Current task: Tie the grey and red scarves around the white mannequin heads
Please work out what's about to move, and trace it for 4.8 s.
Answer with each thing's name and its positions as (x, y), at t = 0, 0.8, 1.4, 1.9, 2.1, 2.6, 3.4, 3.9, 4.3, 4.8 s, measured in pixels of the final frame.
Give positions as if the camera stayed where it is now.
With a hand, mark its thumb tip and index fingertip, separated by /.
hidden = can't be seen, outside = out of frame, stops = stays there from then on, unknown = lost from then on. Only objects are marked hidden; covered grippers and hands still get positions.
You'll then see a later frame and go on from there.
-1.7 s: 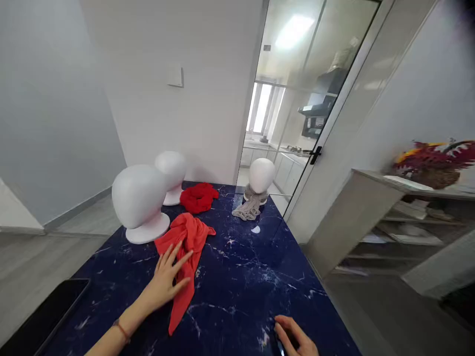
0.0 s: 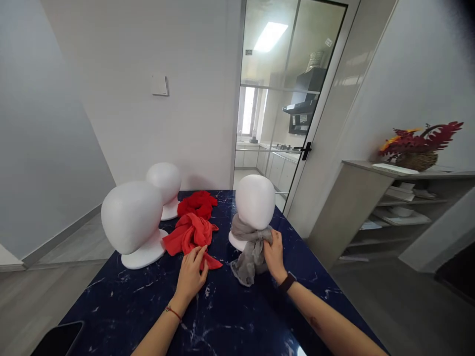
white mannequin head: (254, 206) (240, 241) stops
grey scarf: (249, 253) (241, 298) (239, 282) (236, 292) (239, 307) (240, 290) (236, 296) (233, 298) (231, 295) (226, 292)
coral red scarf: (191, 237) (188, 247) stops
left hand: (206, 262)/(209, 247) (226, 285)/(232, 274) (206, 268)/(208, 269) (199, 270)/(202, 257) (220, 288)/(223, 282) (208, 280)/(209, 278) (215, 280)/(224, 262) (218, 280)/(228, 274) (229, 294)/(227, 269) (227, 303)/(234, 298)
right hand: (268, 239)/(264, 232) (248, 286)/(249, 276) (275, 252)/(279, 264) (277, 248)/(271, 256) (262, 256)/(263, 254) (268, 255)/(275, 251) (253, 269)/(257, 256) (253, 271)/(255, 261) (249, 273)/(252, 261) (240, 271)/(251, 252)

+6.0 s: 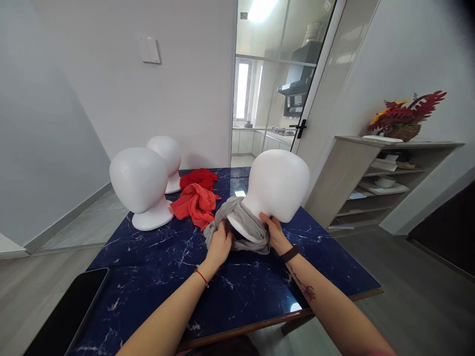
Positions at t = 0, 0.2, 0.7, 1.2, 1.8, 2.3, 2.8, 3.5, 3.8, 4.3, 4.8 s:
white mannequin head: (273, 192) (278, 194) (272, 191) (268, 190) (268, 191) (274, 191) (272, 193) (316, 192) (333, 197) (312, 191) (302, 191)
grey scarf: (236, 227) (241, 231) (241, 232) (238, 233) (244, 234) (242, 234) (242, 235) (236, 234) (234, 234) (237, 233) (233, 254)
left hand: (229, 231)/(231, 221) (218, 226)/(216, 218) (237, 237)/(242, 221) (238, 238)/(245, 235) (237, 236)/(233, 232) (236, 237)/(239, 236) (231, 233)/(235, 225) unknown
right hand: (261, 213)/(261, 206) (275, 208)/(263, 208) (251, 222)/(256, 209) (252, 221)/(256, 211) (257, 217)/(260, 205) (264, 213)/(266, 205) (268, 213)/(265, 207) (299, 203)/(293, 197) (311, 204)/(307, 197) (293, 204)/(292, 197) (284, 205)/(285, 199)

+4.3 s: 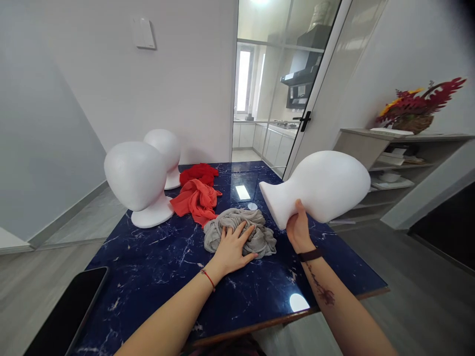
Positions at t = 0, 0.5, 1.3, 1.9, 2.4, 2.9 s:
white mannequin head: (321, 188) (309, 187) (305, 188) (199, 218) (133, 232) (119, 232)
grey scarf: (240, 231) (236, 254) (206, 232) (205, 234) stops
left hand: (257, 255)/(256, 226) (239, 241)/(244, 226) (206, 237)/(205, 221) (173, 292)/(175, 273) (143, 306)/(152, 323) (124, 297)/(127, 321)
right hand: (299, 201)/(297, 193) (289, 202)/(290, 195) (283, 204)/(286, 196) (179, 267)/(193, 238) (130, 276)/(163, 240) (125, 276)/(156, 238)

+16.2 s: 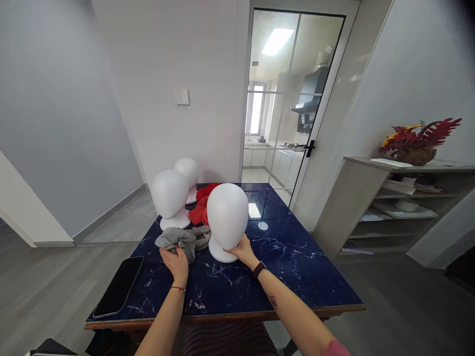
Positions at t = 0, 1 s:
white mannequin head: (227, 220) (238, 223)
grey scarf: (182, 241) (190, 278)
left hand: (177, 245)/(169, 242) (181, 259)/(179, 260)
right hand: (226, 249)/(232, 231) (224, 258)/(240, 247)

